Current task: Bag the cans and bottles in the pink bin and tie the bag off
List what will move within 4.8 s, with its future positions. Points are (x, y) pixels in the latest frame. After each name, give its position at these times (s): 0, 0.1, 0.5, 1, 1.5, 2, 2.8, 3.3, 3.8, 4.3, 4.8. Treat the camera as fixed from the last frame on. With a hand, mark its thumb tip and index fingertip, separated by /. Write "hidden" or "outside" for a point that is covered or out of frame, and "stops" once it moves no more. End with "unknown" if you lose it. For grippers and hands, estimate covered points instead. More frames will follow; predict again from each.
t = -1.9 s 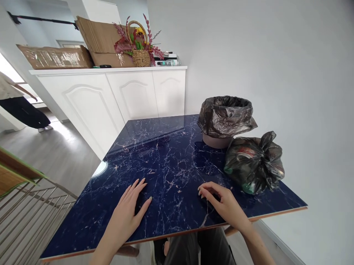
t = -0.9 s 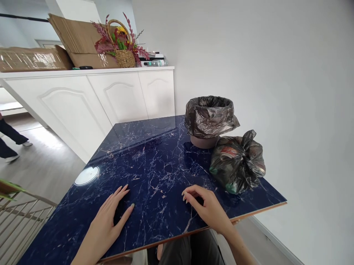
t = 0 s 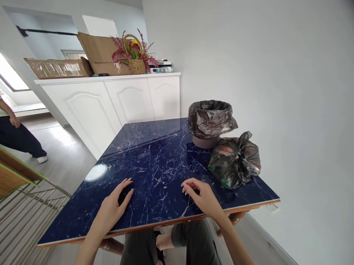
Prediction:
black plastic bag: (235, 161) (235, 161) (235, 161) (235, 161) (235, 161) (235, 161) (184, 176) (174, 186) (157, 186) (163, 187) (158, 187)
left hand: (132, 191)/(132, 180) (132, 191)/(132, 180) (133, 194)/(134, 184) (132, 195)/(134, 186) (132, 196)/(134, 186) (133, 197)/(134, 186) (137, 194)/(140, 184) (147, 170)/(154, 160) (105, 159)/(102, 156) (132, 197)/(137, 192) (138, 198)/(135, 184)
right hand: (184, 185)/(183, 188) (184, 185)/(183, 188) (184, 184)/(183, 187) (184, 184)/(183, 186) (182, 182)/(182, 186) (238, 162)/(238, 157) (177, 186)/(180, 187) (181, 214)/(178, 213) (184, 218)/(173, 217) (186, 223)/(179, 226) (179, 221)/(173, 220)

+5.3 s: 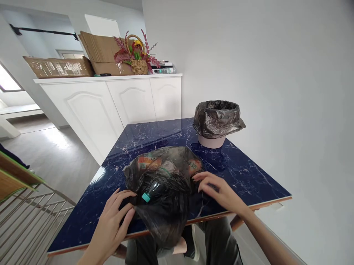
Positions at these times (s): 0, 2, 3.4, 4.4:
clear bottle with teal cap: (155, 187) (105, 150) stops
orange soda can: (149, 161) (149, 161) (149, 161) (140, 160)
left hand: (133, 210)/(136, 210) (116, 152)/(98, 147) (127, 156)/(122, 163) (132, 163)/(130, 156)
right hand: (201, 188)/(198, 193) (200, 178)/(200, 183) stops

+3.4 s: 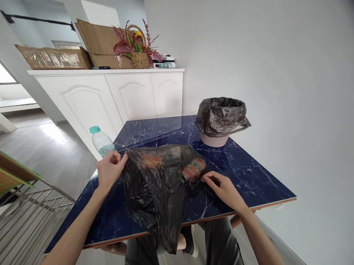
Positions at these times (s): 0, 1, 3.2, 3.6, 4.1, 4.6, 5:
black plastic bag: (161, 188) (163, 187) (152, 189) (155, 189) (159, 189) (159, 186) (158, 190)
orange soda can: (150, 160) (141, 157) (95, 166) (98, 167) stops
left hand: (127, 154)/(121, 161) (133, 160)/(130, 153) (109, 171)/(88, 166) (135, 189)/(137, 184) (178, 180)/(188, 176) (199, 180)/(199, 166) (191, 181)/(187, 167)

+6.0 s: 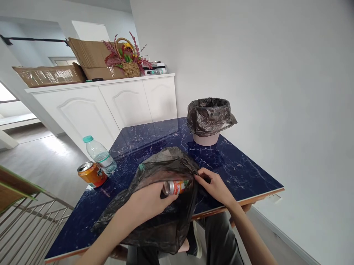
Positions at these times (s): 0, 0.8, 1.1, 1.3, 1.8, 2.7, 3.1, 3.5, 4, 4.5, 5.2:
black plastic bag: (155, 195) (157, 202) (156, 202) (155, 202) (155, 200) (161, 184) (164, 184) (176, 198) (163, 185) (165, 196) (162, 197)
orange soda can: (176, 187) (68, 199) (68, 199) (71, 197) (75, 191) stops
clear bottle with teal cap: (160, 158) (160, 158) (160, 158) (160, 158) (160, 158) (160, 158) (161, 160) (138, 176) (115, 155) (109, 141) (120, 147)
left hand: (174, 196)/(177, 178) (80, 211)/(88, 198) (91, 203)/(79, 197) (95, 197)/(81, 194) (95, 208)/(83, 205) (145, 166)/(145, 155) (150, 172)/(146, 167) (122, 164)/(119, 165) (101, 135)/(112, 139) (94, 117)/(95, 118) (119, 131)/(114, 128)
right hand: (195, 176)/(198, 181) (194, 178)/(198, 184) (194, 179)/(198, 184) (194, 179)/(197, 184) (194, 179)/(197, 184) (194, 177)/(197, 183) (196, 174)/(200, 181) (211, 168)/(212, 172) (211, 169)/(212, 171) (211, 167)/(211, 171) (207, 168)/(209, 173)

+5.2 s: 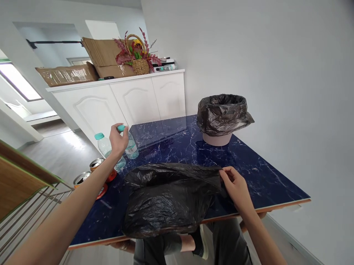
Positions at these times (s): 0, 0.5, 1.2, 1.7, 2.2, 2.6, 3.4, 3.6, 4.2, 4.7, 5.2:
black plastic bag: (170, 197) (169, 198) (171, 189) (164, 235) (164, 225) (176, 181) (175, 176) (172, 180) (162, 186) (165, 187) (167, 192)
left hand: (128, 128)/(123, 125) (139, 134)/(139, 128) (144, 165)/(143, 166) (129, 222)/(137, 223) (154, 168)/(149, 173) (133, 150)/(135, 157) (129, 173)/(127, 177) (126, 183)/(119, 179) (144, 207)/(147, 191) (148, 201)/(148, 180) (136, 237)/(142, 202)
right hand: (219, 170)/(221, 175) (219, 170)/(221, 175) (208, 213)/(201, 206) unknown

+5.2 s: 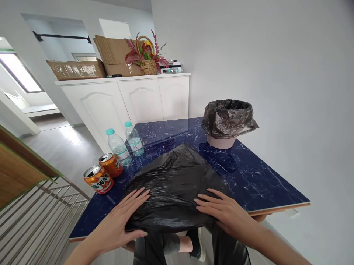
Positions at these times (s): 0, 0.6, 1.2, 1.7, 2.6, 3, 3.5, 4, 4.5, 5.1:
black plastic bag: (174, 188) (217, 187) (195, 181) (190, 182) (198, 190) (200, 192) (198, 192) (202, 193) (208, 191) (203, 188)
left hand: (144, 230)/(150, 196) (164, 188)/(161, 171) (170, 197)/(177, 180) (153, 210)/(159, 187) (186, 214)/(192, 195) (203, 206)/(204, 188) (185, 213)/(193, 193) (186, 200)/(183, 199) (189, 190)/(199, 184) (194, 202)/(196, 178)
right hand: (214, 217)/(194, 211) (197, 221)/(183, 197) (215, 175)/(214, 164) (212, 186)/(208, 168) (195, 171)/(190, 172) (197, 175)/(192, 162) (199, 208)/(193, 179) (224, 199)/(213, 191) (196, 201)/(195, 179) (193, 194)/(191, 178)

